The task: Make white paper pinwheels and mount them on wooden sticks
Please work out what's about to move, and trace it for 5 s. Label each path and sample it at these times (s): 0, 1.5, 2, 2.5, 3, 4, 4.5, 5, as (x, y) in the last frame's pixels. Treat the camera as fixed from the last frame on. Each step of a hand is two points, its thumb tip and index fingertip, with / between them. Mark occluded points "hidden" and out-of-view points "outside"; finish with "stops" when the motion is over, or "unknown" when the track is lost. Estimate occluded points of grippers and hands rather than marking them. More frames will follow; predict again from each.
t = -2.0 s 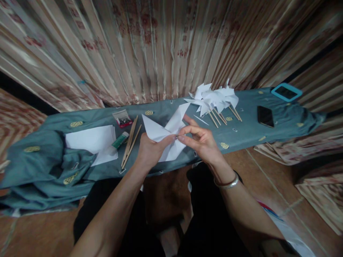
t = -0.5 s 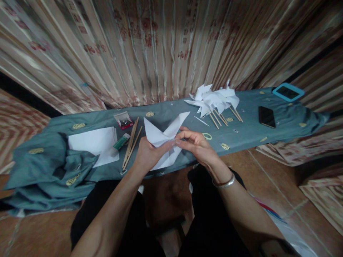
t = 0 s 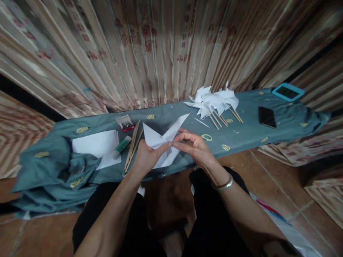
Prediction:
white paper pinwheel: (165, 143) (170, 146) (170, 144) (172, 144) (168, 146) (170, 145) (167, 145) (165, 150)
right hand: (172, 144)/(175, 144) (175, 150)/(176, 130) (174, 147)/(173, 139) (174, 147)/(175, 145) (173, 148)/(174, 143) (171, 146)/(173, 144) (171, 146)/(171, 143) (166, 151)/(169, 148)

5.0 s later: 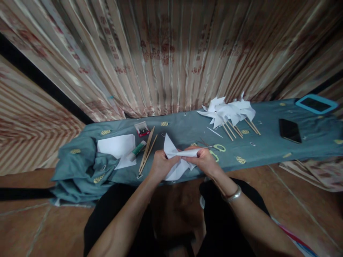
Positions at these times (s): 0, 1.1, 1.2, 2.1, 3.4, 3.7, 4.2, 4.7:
white paper pinwheel: (178, 156) (180, 166) (184, 166) (188, 159) (188, 160) (188, 160) (187, 159) (185, 155)
wooden stick: (150, 152) (155, 145) (162, 146) (181, 154) (183, 156) (182, 156) (182, 156) hidden
left hand: (182, 157)/(182, 154) (158, 142)/(160, 142) (166, 145)/(167, 144) (182, 159)/(178, 156) (184, 161)/(179, 160) (182, 161)/(178, 159) (179, 160)/(178, 161) (178, 158)/(181, 161)
right hand: (181, 158)/(183, 155) (185, 166)/(182, 165) (188, 164)/(185, 164) (199, 157)/(196, 154) (199, 158)/(195, 155) (197, 159)/(194, 156) (196, 158)/(194, 155) (191, 155)/(189, 148)

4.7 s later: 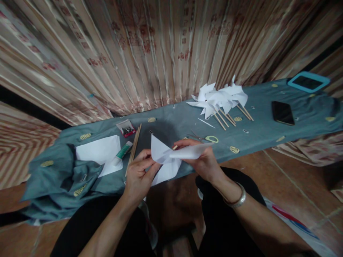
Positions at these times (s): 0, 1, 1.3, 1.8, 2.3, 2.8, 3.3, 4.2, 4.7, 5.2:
white paper pinwheel: (171, 156) (173, 146) (170, 148) (169, 148) (159, 159) (159, 163) (160, 162) (158, 161) (154, 158) (153, 164)
wooden stick: hidden hidden hidden hidden hidden (159, 198) (162, 201) (161, 203) (161, 207) (163, 224)
left hand: (163, 160)/(167, 162) (160, 171)/(162, 173) (161, 172)/(162, 178) (160, 172)/(163, 179) (157, 188)/(160, 184) (161, 192)/(165, 191) (162, 189)/(167, 190) (164, 203)/(165, 197) (165, 206)/(163, 198) (167, 243)/(167, 213)
right hand: (176, 156)/(175, 147) (176, 149)/(174, 144) (173, 151)/(171, 142) (170, 149)/(169, 145) (158, 162)/(165, 157) (162, 163)/(165, 159) (161, 164)/(165, 159) (154, 157)/(165, 157) (182, 152)/(184, 144) (173, 209)/(177, 181)

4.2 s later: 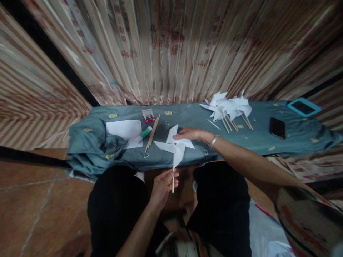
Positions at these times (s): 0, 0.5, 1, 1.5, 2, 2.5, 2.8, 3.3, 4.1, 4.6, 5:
white paper pinwheel: (175, 143) (177, 140) (192, 144) (194, 151) (191, 145) (190, 147) (192, 149) (196, 149) (192, 149) (185, 148) (189, 147)
wooden stick: (174, 173) (177, 177) (190, 188) (194, 205) (193, 204) (189, 194) (191, 204) (191, 204) (190, 204) (186, 204) (189, 199)
left hand: (177, 172)/(175, 171) (180, 172)/(178, 168) (189, 183)/(184, 173) (190, 191)/(184, 176) (190, 193)/(184, 178) (188, 186)/(182, 174) (188, 187)/(183, 175) (189, 191)/(185, 178) (187, 188)/(181, 174) (186, 190)/(180, 175) (188, 190)/(184, 175)
right hand: (172, 140)/(179, 143) (199, 137)/(198, 134) (196, 163)/(196, 152) (189, 176)/(191, 163) (210, 151)/(209, 139) (197, 167)/(194, 159) (190, 167)/(194, 174) (226, 149)/(225, 137) (189, 174)/(188, 177) (193, 172)/(190, 175) (212, 135)/(213, 122)

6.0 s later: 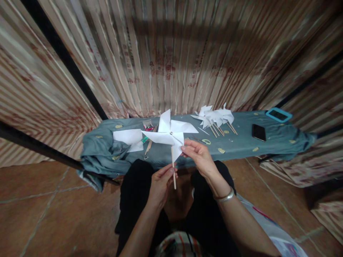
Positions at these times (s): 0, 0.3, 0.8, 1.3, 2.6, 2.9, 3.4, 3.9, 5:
white paper pinwheel: (171, 133) (171, 133) (183, 133) (205, 117) hidden (204, 115) stops
wooden stick: (174, 166) (174, 168) (186, 165) (208, 140) hidden (212, 129) stops
left hand: (176, 168)/(174, 164) (176, 168)/(175, 164) (188, 161)/(187, 159) (191, 157)/(188, 155) (163, 151)/(161, 149) (143, 143)/(143, 137) (143, 146)/(142, 141) (138, 153)/(139, 146) (132, 144)/(132, 146)
right hand: (180, 147)/(181, 145) (176, 150)/(178, 149) (181, 156)/(184, 159) (204, 131)/(206, 138) unknown

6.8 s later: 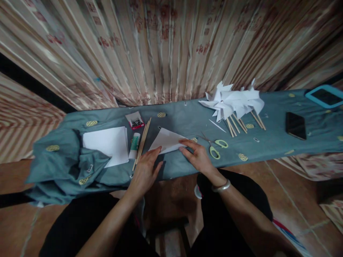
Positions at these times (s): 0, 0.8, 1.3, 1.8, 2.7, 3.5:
square white paper sheet: (167, 141) (165, 147) (165, 147) (165, 146) (168, 147) (170, 148)
left hand: (162, 161)/(162, 148) (172, 174)/(179, 162) (172, 178)/(174, 161) (172, 178)/(173, 158) (173, 178)/(172, 159) (170, 176)/(172, 159)
right hand: (180, 148)/(177, 145) (176, 142)/(175, 138) (174, 140)/(172, 135) (173, 140)/(171, 135) (172, 153)/(181, 134) (188, 143)/(187, 134)

